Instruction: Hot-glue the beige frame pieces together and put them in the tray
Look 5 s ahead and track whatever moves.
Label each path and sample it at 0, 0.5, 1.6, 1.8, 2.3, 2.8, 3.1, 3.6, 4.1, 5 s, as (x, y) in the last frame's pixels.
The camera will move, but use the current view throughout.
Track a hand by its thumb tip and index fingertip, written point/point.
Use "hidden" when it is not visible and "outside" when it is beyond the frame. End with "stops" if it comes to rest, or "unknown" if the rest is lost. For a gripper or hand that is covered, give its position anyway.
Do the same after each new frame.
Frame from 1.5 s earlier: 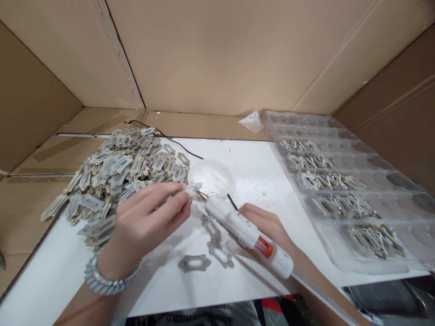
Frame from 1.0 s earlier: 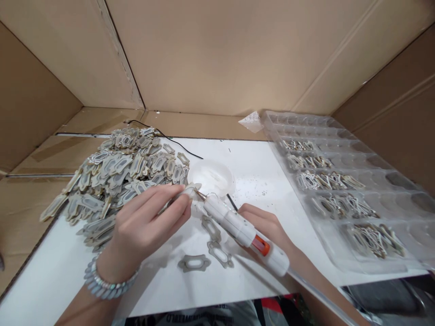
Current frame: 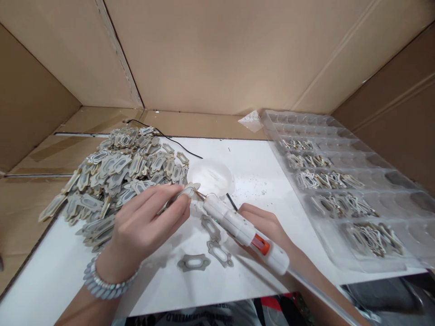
white hot glue gun: (243, 230) (242, 229) (272, 199) (273, 195) (282, 196) (284, 199) (295, 199) (278, 207) (282, 212) (248, 239)
beige frame piece: (182, 195) (180, 195) (228, 219) (229, 219) (249, 245) (248, 254) (205, 205) (225, 224) (203, 197) (191, 193)
left hand: (183, 198)/(188, 204) (180, 199)/(185, 203) (227, 223)/(217, 225) (230, 225)/(215, 226) (239, 219)/(263, 238) (242, 242)/(257, 232) (209, 220)/(204, 190) (230, 230)/(213, 217) (205, 205)/(212, 209) (193, 198)/(200, 200)
right hand: (238, 230)/(248, 244) (236, 231)/(245, 243) (237, 222)/(244, 214) (239, 221)/(245, 212) (270, 244)/(260, 219) (271, 237)/(264, 221) (267, 219)/(263, 217) (240, 221)/(246, 220) (242, 217)/(253, 222) (238, 235)/(241, 246)

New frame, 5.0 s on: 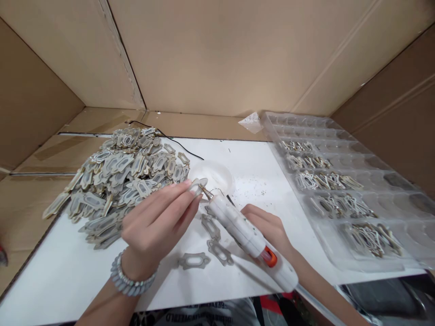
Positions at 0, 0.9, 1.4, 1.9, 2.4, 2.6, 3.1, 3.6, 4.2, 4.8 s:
white hot glue gun: (247, 237) (247, 236) (251, 226) (250, 207) (288, 172) (294, 170) (302, 172) (303, 170) (291, 180) (282, 191)
beige frame piece: (192, 191) (192, 190) (192, 191) (179, 182) (113, 166) (121, 183) (130, 187) stops
beige frame piece: (211, 227) (211, 227) (211, 227) (211, 227) (211, 227) (211, 227) (211, 227) (211, 227) (207, 230) (201, 203)
left hand: (194, 196)/(201, 198) (193, 196)/(195, 199) (191, 199)/(196, 201) (183, 187)/(181, 185) (127, 169)/(109, 155) (133, 180)/(119, 171) (134, 179)/(125, 162) (197, 226)/(215, 220) (201, 232)/(206, 228) (200, 209)/(198, 211)
right hand: (238, 233)/(241, 244) (239, 233)/(251, 244) (236, 226)/(251, 238) (240, 218)/(253, 228) (263, 181)/(261, 175) (266, 178)/(266, 180) (271, 179)/(275, 181) (269, 182)/(272, 181) (261, 189)/(262, 188) (254, 200)/(255, 201)

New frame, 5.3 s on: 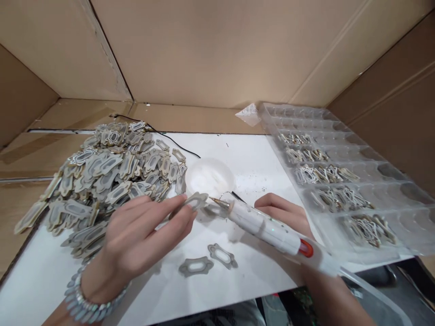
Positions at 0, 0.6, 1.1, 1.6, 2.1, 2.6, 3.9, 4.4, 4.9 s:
white hot glue gun: (275, 234) (259, 237) (259, 236) (260, 236) (259, 234) (259, 234) (257, 230) (274, 206) (263, 208)
beige frame piece: (190, 204) (189, 204) (190, 204) (190, 204) (190, 203) (189, 203) (187, 202) (209, 218) (227, 231)
left hand: (186, 214)/(189, 216) (186, 216)/(191, 213) (185, 213)/(195, 211) (185, 213)/(194, 210) (186, 213)/(193, 213) (185, 212)/(193, 213) (183, 211)/(190, 209) (208, 220)/(205, 221) (231, 237)/(219, 237)
right hand: (254, 215)/(251, 221) (247, 224)/(241, 228) (246, 222)/(241, 229) (248, 221)/(242, 230) (247, 225)/(243, 232) (249, 225)/(246, 233) (251, 224)/(252, 235) (245, 213)/(259, 218) (230, 238)/(226, 217)

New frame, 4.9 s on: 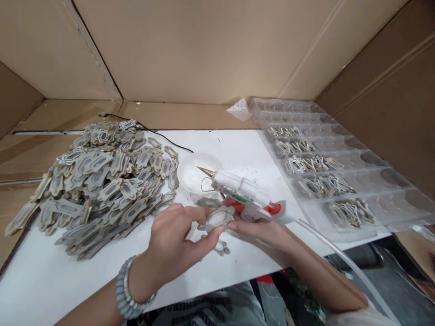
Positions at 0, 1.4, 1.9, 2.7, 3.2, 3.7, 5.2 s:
white hot glue gun: (250, 197) (262, 187) (255, 218) (252, 219) (252, 219) (251, 218) (247, 197)
beige frame piece: (217, 219) (211, 239) (173, 197) (173, 200) (173, 200) (173, 201) (134, 194)
left hand: (220, 225)/(208, 225) (209, 254)/(214, 215) (182, 205)/(169, 191) (183, 206)/(174, 195) (186, 207)/(178, 195) (187, 206)/(178, 195) (148, 199)/(119, 185)
right hand: (220, 225)/(217, 208) (234, 205)/(230, 200) (230, 220)/(241, 226) (231, 222)/(236, 230) (231, 220)/(241, 231) (230, 218)/(245, 231) (232, 202)/(234, 206)

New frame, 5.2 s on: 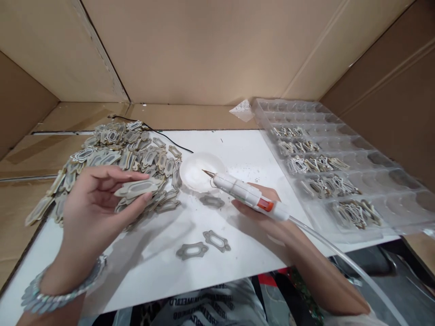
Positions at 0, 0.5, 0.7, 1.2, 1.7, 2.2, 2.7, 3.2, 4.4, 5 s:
white hot glue gun: (247, 195) (245, 199) (246, 198) (246, 196) (256, 199) (248, 211) (242, 212) (241, 213) (254, 195) (265, 194)
beige frame piece: (139, 188) (95, 217) (96, 218) (96, 222) hidden hidden hidden hidden hidden hidden
beige frame piece: (192, 250) (192, 250) (192, 250) (192, 251) (179, 197) (178, 189) (178, 191) (179, 191) (195, 203) (230, 221)
left hand: (153, 194)/(126, 180) (112, 222)/(86, 207) unknown
right hand: (233, 200)/(235, 204) (233, 202)/(249, 212) (233, 202)/(249, 211) (234, 201)/(247, 210) (236, 202)/(251, 211) (236, 211)/(250, 222) (234, 214)/(249, 222) (234, 213)/(251, 221) (234, 204)/(248, 208) (238, 226)/(234, 205)

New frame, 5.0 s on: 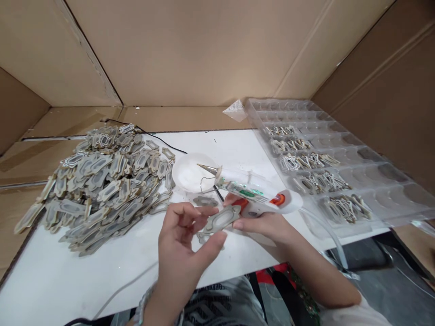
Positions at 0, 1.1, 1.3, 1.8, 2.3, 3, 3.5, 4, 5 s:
white hot glue gun: (253, 193) (247, 205) (244, 214) (241, 217) (239, 216) (239, 216) (239, 213) (239, 204) (242, 200)
beige frame piece: (220, 221) (157, 207) (157, 211) (165, 215) (168, 215) (168, 214) (159, 218) (151, 222) (123, 237)
left hand: (220, 228)/(199, 222) (169, 208)/(146, 196) (169, 212)/(145, 206) (175, 217)/(151, 212) (177, 219)/(158, 212) (177, 219)/(157, 213) unknown
right hand: (226, 225)/(224, 205) (224, 221)/(238, 221) (223, 223)/(246, 228) (221, 223)/(245, 231) (220, 220)/(245, 229) (221, 220)/(245, 229) (221, 221)/(243, 224) (222, 216)/(234, 218) (225, 213)/(242, 215)

